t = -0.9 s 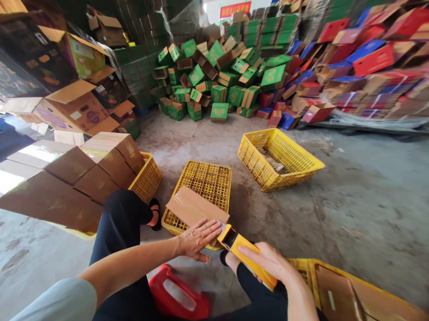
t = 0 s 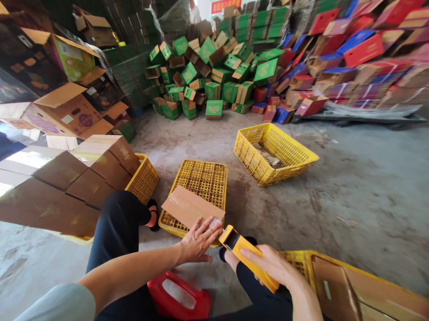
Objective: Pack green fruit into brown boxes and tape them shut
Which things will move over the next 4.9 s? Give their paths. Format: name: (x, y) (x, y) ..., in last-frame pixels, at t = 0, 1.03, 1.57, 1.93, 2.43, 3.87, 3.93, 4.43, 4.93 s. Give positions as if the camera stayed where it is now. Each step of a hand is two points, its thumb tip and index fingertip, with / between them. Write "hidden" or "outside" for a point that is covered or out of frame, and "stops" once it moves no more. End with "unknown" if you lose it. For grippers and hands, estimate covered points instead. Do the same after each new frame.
small brown cardboard box: (192, 211) (195, 215) (190, 215) (193, 221) (180, 219) (162, 216) (162, 216) (163, 213) (163, 210)
yellow tape dispenser: (249, 257) (240, 247) (235, 248) (224, 242) (178, 215) (181, 242) (183, 243) (187, 239) (187, 233)
left hand: (213, 264)/(222, 230) (173, 196)/(174, 200) (167, 195)/(171, 199) (166, 200)/(177, 208) (160, 195)/(169, 203) (155, 216)/(165, 202) (155, 218)/(165, 203) (166, 231)/(174, 204) (167, 226)/(172, 198)
right hand: (242, 248)/(248, 262) (228, 239)/(238, 249) (224, 238)/(238, 253) (213, 231)/(236, 247) (167, 205)/(184, 220) (169, 228)/(189, 246) (170, 229)/(189, 246) (176, 225)/(193, 241) (176, 220)/(192, 237)

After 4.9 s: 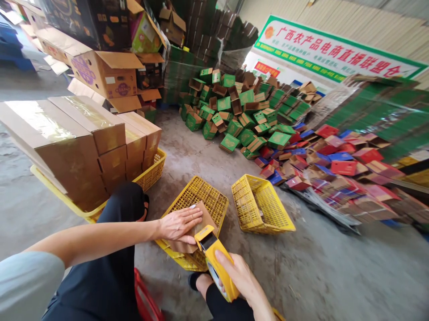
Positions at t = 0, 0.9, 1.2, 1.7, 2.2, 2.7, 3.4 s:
yellow tape dispenser: (218, 263) (217, 265) (217, 265) (222, 274) (229, 285) (224, 284) (217, 283)
left hand: (194, 245)/(203, 220) (193, 248)/(202, 220) (191, 252)/(203, 218) (188, 254)/(204, 223) (186, 252)/(204, 226) (193, 257)/(211, 238) (200, 250)/(212, 229)

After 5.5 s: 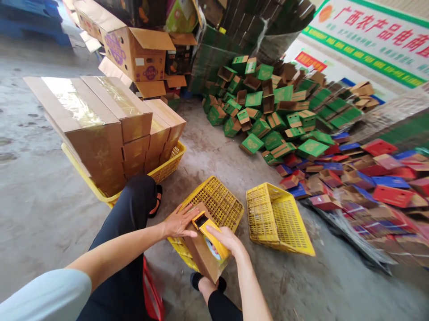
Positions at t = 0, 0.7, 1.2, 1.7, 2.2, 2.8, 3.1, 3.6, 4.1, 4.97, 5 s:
yellow tape dispenser: (212, 237) (217, 248) (217, 247) (220, 255) (222, 258) (226, 269) (226, 269) (229, 266) (234, 283) (239, 300) (239, 300)
left hand: (196, 237)/(201, 212) (194, 247)/(204, 220) (194, 249)/(206, 222) (196, 257)/(210, 228) (196, 255)/(210, 228) (197, 261)/(210, 232) (200, 263)/(216, 238) (200, 258)/(215, 236) (199, 259)/(214, 238) (197, 263)/(216, 249) (198, 263)/(216, 249)
right hand: (207, 225)/(210, 239) (213, 234)/(213, 247) (214, 236)/(215, 250) (217, 240)/(218, 255) (217, 243)/(219, 258) (225, 253)/(225, 269) (224, 253)/(224, 267) (225, 250)/(228, 267) (231, 269)/(232, 285) unknown

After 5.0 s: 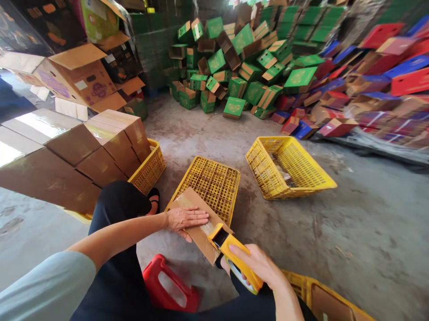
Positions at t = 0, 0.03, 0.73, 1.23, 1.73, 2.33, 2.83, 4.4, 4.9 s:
small brown cardboard box: (198, 225) (198, 225) (198, 227) (202, 219) (203, 211) (204, 212) (204, 214) (203, 213) (199, 225)
yellow tape dispenser: (235, 259) (236, 260) (236, 265) (233, 254) (229, 254) (233, 271) (237, 282) (232, 275) (248, 286)
left hand: (192, 241)/(208, 221) (192, 241)/(208, 221) (192, 245)/(209, 228) (197, 238)/(213, 230) (197, 238)/(214, 222) (201, 251)/(220, 234) (202, 250)/(221, 235) (194, 188)/(190, 189) (178, 191)/(183, 200)

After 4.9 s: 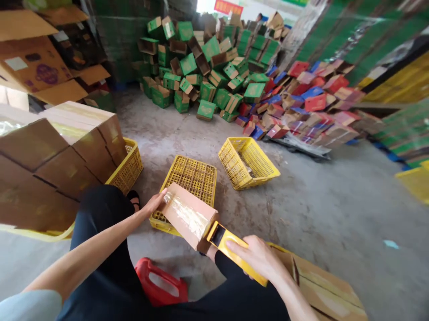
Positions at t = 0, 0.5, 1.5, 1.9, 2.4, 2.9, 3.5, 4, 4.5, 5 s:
small brown cardboard box: (188, 217) (185, 215) (175, 209) (177, 206) (180, 205) (183, 202) (183, 204) (188, 204) stops
yellow tape dispenser: (236, 252) (208, 229) (206, 216) (209, 221) (216, 232) (217, 236) (213, 241) (218, 252) (215, 251) (221, 264)
right hand: (226, 243)/(240, 257) (196, 217)/(212, 233) (200, 202)/(209, 216) (204, 209)/(211, 223) (210, 218)/(215, 232) (213, 222)/(215, 237) (212, 229)/(213, 242) (219, 245)/(215, 253) (218, 242)/(213, 251) (223, 256)/(219, 263)

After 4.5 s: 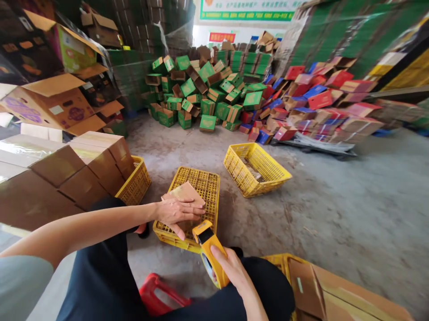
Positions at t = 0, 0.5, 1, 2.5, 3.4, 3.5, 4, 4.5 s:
small brown cardboard box: (184, 205) (183, 206) (183, 207) (169, 214) stops
yellow tape dispenser: (211, 254) (220, 269) (208, 255) (202, 247) (176, 212) (176, 212) (183, 211) (185, 212)
left hand: (184, 239)/(201, 219) (184, 241)/(201, 221) (186, 242)/(201, 223) (162, 193)/(172, 208) (157, 208)/(161, 196) (163, 217)/(167, 200) (168, 224)/(169, 199) (167, 231)/(172, 203)
right hand: (212, 243)/(211, 255) (219, 259)/(218, 269) (205, 240)/(206, 257) (198, 233)/(207, 250) (168, 204)/(174, 213) (169, 203)/(175, 213) (175, 205)/(183, 214) (177, 205)/(185, 214)

